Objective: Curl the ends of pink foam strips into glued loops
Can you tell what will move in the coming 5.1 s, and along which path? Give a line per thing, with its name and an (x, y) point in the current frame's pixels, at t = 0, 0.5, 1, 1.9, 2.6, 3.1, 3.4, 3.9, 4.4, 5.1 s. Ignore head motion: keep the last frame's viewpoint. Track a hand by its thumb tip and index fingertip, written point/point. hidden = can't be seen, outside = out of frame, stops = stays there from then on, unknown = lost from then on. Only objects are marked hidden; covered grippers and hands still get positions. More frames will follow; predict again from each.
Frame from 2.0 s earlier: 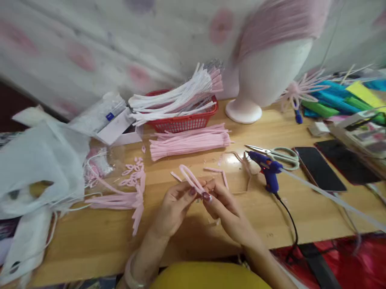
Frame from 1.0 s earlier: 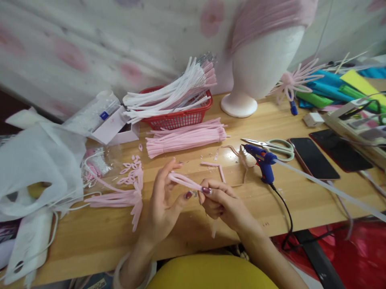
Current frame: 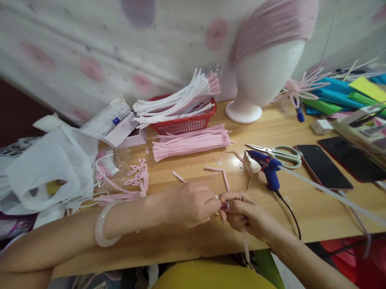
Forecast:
pink fuzzy strip: (232, 215) (218, 204) (221, 205) (219, 209) (210, 224) (218, 230) (214, 221) (215, 205) (213, 212) (219, 209)
left hand: (212, 208)/(213, 215) (214, 204)/(212, 212) (219, 205)/(219, 217) (223, 209)/(219, 216) (208, 223)/(210, 230) unknown
right hand: (221, 205)/(227, 219) (222, 209)/(224, 220) (226, 208)/(226, 222) (229, 221)/(226, 227) (219, 230)/(219, 241) (222, 232)/(221, 243) (218, 225)/(221, 234) (223, 211)/(221, 216) (215, 222)/(209, 220) (228, 209)/(225, 226)

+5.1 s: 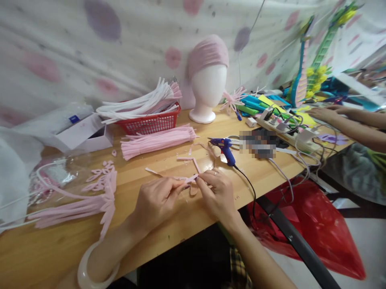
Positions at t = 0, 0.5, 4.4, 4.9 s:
pink fuzzy strip: (192, 179) (207, 195) (206, 171) (206, 171)
left hand: (182, 185)/(184, 187) (177, 173)/(177, 184) (173, 176)/(177, 179) (146, 168)/(147, 164)

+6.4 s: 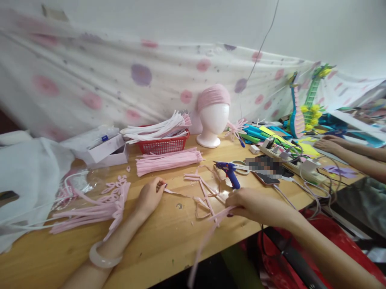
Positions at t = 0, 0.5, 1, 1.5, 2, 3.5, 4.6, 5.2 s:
pink fuzzy strip: (229, 211) (180, 141) (193, 163) (211, 206) (233, 203) (207, 206) (203, 206) (203, 206)
thin pink ribbon: (193, 198) (191, 197) (193, 191) (194, 193) (191, 185) (197, 192) (194, 190) (194, 191)
pink fuzzy strip: (205, 239) (154, 145) (162, 156) hidden hidden hidden hidden hidden
left hand: (164, 185)/(166, 186) (167, 184)/(166, 186) (174, 187)/(171, 184) (178, 191)/(175, 186) (169, 182)/(165, 179) (184, 197)/(182, 189) (182, 197)/(177, 187) (183, 196)/(179, 187)
right hand: (230, 209)/(232, 217) (181, 146)/(182, 148) (187, 159)/(182, 165) (194, 190)/(197, 196) (213, 196)/(217, 203) (193, 196)/(199, 205) stops

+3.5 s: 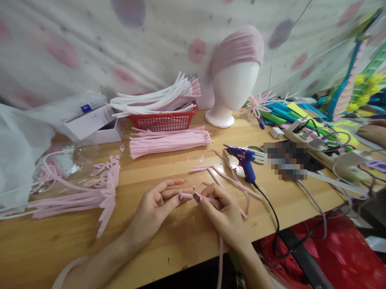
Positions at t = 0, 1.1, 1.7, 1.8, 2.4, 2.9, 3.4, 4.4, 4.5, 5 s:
pink fuzzy strip: (214, 209) (209, 208) (209, 208) (209, 207) (207, 207) (206, 204) (216, 221) (218, 206) (217, 206) (216, 202)
thin pink ribbon: (202, 185) (199, 183) (197, 184) (198, 183) (196, 184) (196, 184) (198, 200) (198, 191) stops
left hand: (185, 194)/(184, 182) (182, 195)/(176, 179) (184, 193)/(180, 180) (184, 193)/(180, 180) (183, 192)/(179, 180) (183, 190)/(179, 181) (181, 191)/(178, 174) (180, 177)/(173, 163) (178, 178)/(173, 164) (176, 180)/(174, 167)
right hand: (197, 194)/(203, 204) (192, 191)/(199, 206) (194, 191)/(200, 206) (193, 190)/(200, 205) (192, 191)/(199, 206) (199, 188)/(196, 197) (200, 199)/(198, 210) (204, 191)/(194, 182) (205, 190)/(198, 185) (208, 195)/(206, 196)

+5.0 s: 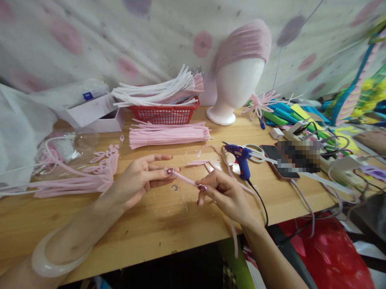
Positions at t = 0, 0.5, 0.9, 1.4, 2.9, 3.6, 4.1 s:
pink fuzzy strip: (208, 193) (211, 193) (214, 193) (204, 203) (192, 202) (193, 203) (196, 201)
thin pink ribbon: (193, 183) (197, 186) (217, 206) (224, 220) (201, 212) (199, 215) (209, 216)
left hand: (172, 170)/(171, 158) (175, 171)/(171, 158) (179, 175)/(174, 158) (182, 174)/(178, 153) (175, 171)/(170, 157) (169, 169)/(163, 153) (168, 168)/(161, 151)
right hand: (201, 185)/(199, 187) (203, 185)/(207, 190) (211, 178)/(200, 188) (186, 182)/(180, 195) (176, 187)/(175, 195) (182, 192)/(173, 198) (184, 192)/(177, 200)

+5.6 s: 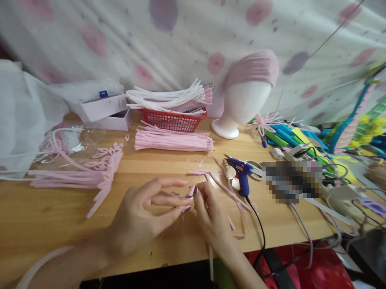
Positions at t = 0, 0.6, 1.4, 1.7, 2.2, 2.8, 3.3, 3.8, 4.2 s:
pink fuzzy strip: (202, 209) (218, 210) (183, 226) (181, 225) (179, 225) (186, 220) (186, 223) (180, 223) (186, 227)
thin pink ribbon: (208, 225) (189, 208) (194, 215) stops
left hand: (185, 203)/(184, 184) (155, 173)/(158, 161) (181, 211)/(182, 200) (173, 204)/(171, 199) (173, 199)/(174, 193) (177, 196)/(177, 194) (177, 202)/(177, 193) (181, 213)/(183, 222) (170, 223)/(187, 204)
right hand: (196, 191)/(191, 198) (218, 177)/(210, 170) (188, 213)/(178, 205) (188, 227)/(173, 214) (177, 227)/(167, 241) (187, 221)/(183, 242) (189, 224)/(186, 238) (182, 226)/(172, 237) (186, 225)/(181, 243)

